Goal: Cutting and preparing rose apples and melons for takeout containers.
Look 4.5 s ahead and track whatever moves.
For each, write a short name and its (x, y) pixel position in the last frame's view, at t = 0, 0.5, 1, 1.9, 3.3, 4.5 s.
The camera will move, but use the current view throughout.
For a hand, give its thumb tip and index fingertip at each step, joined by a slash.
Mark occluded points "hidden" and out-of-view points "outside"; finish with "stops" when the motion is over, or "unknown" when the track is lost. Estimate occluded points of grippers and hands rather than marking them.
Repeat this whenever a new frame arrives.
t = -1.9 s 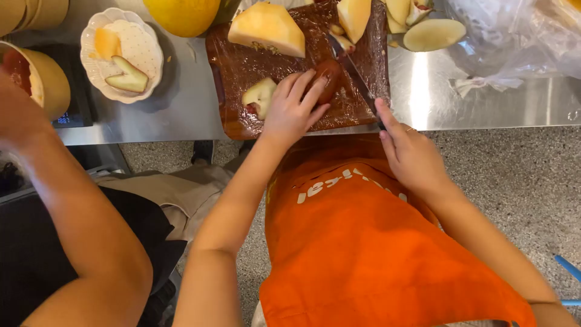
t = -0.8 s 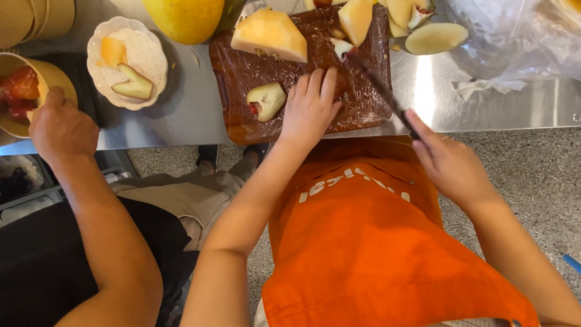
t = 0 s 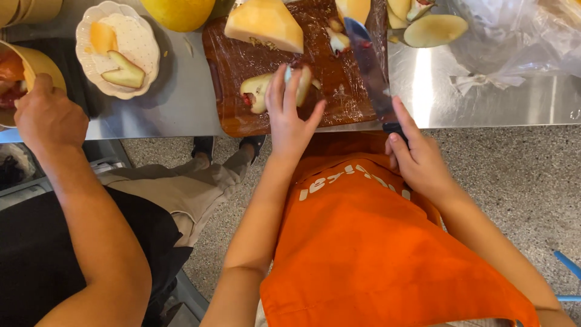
large knife with black handle: (377, 86) (365, 93) (476, 88) outside outside outside
rose apple half: (299, 84) (317, 91) (421, 75) outside outside outside
left hand: (321, 101)/(298, 71) (326, 92)/(310, 72) (395, 43)/(441, 39) outside outside outside
right hand: (391, 138)/(395, 98) (380, 137)/(384, 95) (481, 164)/(502, 106) outside outside outside

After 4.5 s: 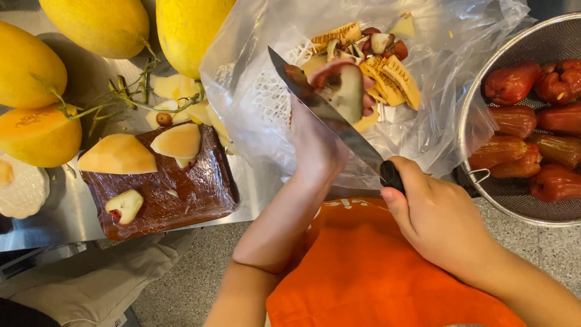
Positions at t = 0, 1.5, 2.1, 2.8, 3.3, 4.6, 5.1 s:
large knife with black handle: (340, 125) (336, 100) (336, 97) (421, 101) (393, 103) (416, 134) (465, 100)
rose apple half: (341, 91) (349, 104) (352, 93) (337, 96) (344, 105) (386, 156) (336, 78)
left hand: (298, 78)/(342, 65) (309, 92)/(354, 80) (313, 88)/(355, 74) (294, 80)/(346, 70) (301, 89)/(349, 76) (351, 147)/(401, 133) (296, 68)/(335, 51)
right hand: (385, 193)/(396, 163) (378, 154)/(377, 144) (375, 159)/(392, 150) (455, 140)/(416, 162) (431, 143)/(398, 165) (438, 199)/(406, 200) (466, 167)/(419, 167)

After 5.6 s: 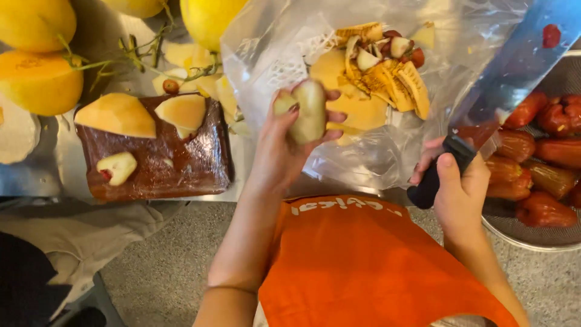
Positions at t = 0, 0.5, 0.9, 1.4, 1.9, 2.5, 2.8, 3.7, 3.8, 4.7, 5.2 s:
large knife with black handle: (495, 100) (261, 134) (247, 124) (297, 152) (387, 146) (419, 105) (424, 102) (415, 108) (419, 109) (373, 97) (371, 90)
rose apple half: (304, 112) (46, 142) (32, 113) (23, 119) stops
rose apple half: (116, 168) (116, 168) (116, 168) (141, 162) (298, 115) (384, 98) (398, 99) (400, 114) (403, 115) (396, 90) (391, 87)
left hand: (294, 113)/(305, 85) (42, 137)/(31, 135) (41, 110)/outside (162, 174)/(131, 142) (282, 85)/(307, 76) (366, 81)/(384, 54) (380, 87)/(399, 48) (387, 99)/(402, 71) (391, 97)/(424, 99) (340, 65)/(408, 71) (362, 66)/(408, 74)
right hand: (444, 154)/(431, 147) (267, 194)/(266, 189) (243, 181)/(247, 178) (270, 202)/(273, 196) (373, 201)/(379, 177) (423, 165)/(418, 151) (422, 153)/(417, 144) (413, 162)/(410, 152) (418, 161)/(414, 151) (394, 178)/(395, 140) (395, 173)/(394, 136)

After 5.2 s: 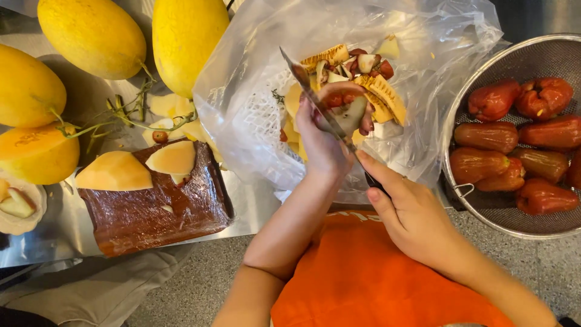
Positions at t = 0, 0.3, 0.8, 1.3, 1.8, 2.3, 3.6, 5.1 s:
large knife with black handle: (329, 116) (326, 114) (320, 101) (317, 99) (367, 114) (380, 102) (358, 123) (395, 119)
rose apple half: (344, 112) (344, 112) (356, 120) (357, 115) (346, 116) (335, 111) (337, 104) (287, 139)
left hand: (314, 95)/(361, 93) (311, 100)/(355, 93) (325, 111)/(369, 108) (320, 110)/(364, 104) (327, 103)/(362, 96) (307, 98)/(345, 87) (310, 101)/(340, 88) (252, 132)/(288, 119)
right hand: (371, 192)/(361, 156) (364, 190)/(358, 153) (358, 179)/(353, 139) (363, 175)/(355, 133) (396, 168)/(384, 130) (406, 142)/(391, 114) (378, 164)/(372, 156) (401, 172)/(393, 155)

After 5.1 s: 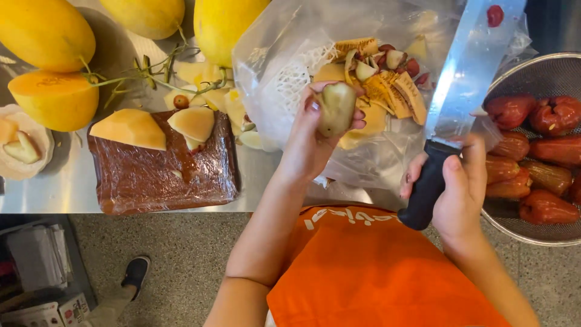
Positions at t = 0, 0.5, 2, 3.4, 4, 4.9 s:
large knife with black handle: (458, 104) (236, 129) (103, 126) (433, 182) (578, 286) (543, 262)
rose apple half: (335, 108) (161, 176) (28, 154) stops
whole red rose apple: (500, 169) (500, 169) (500, 169) (500, 169) (488, 164) (476, 158)
left hand: (304, 92)/(343, 87) (167, 170)/(159, 160) (5, 203)/outside (412, 120)/(398, 64) (474, 174)/(490, 168) (478, 176)/(477, 164)
right hand: (455, 157)/(442, 142) (246, 185)/(251, 171) (123, 166)/(121, 149) (427, 215)/(418, 209) (542, 307)/(537, 295) (521, 284)/(513, 274)

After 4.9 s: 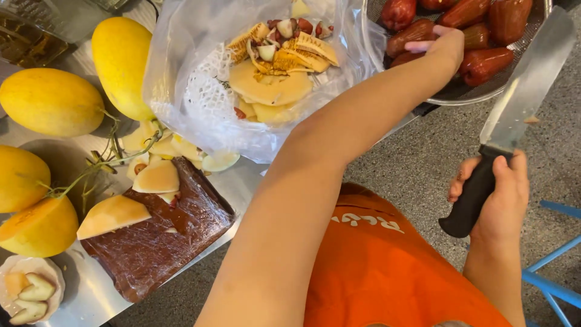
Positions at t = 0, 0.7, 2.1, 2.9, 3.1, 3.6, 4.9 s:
large knife with black handle: (508, 123) (330, 123) (176, 233) (181, 236) (176, 235) (197, 225) (166, 183)
whole red rose apple: (409, 60) (235, 190) (147, 264) (153, 260) (154, 258) (140, 265) (121, 270)
left hand: (425, 73)/(417, 62) (276, 201)/(210, 154) (175, 254)/(136, 263) (180, 248)/(142, 260) (182, 248)/(144, 259) (167, 256)/(124, 262) (152, 258)/(115, 251)
right hand: (502, 158)/(490, 153) (343, 163)/(336, 154) (207, 256)/(208, 242) (209, 251)/(213, 241) (206, 248)/(210, 238) (225, 244)/(221, 228) (160, 200)/(163, 179)

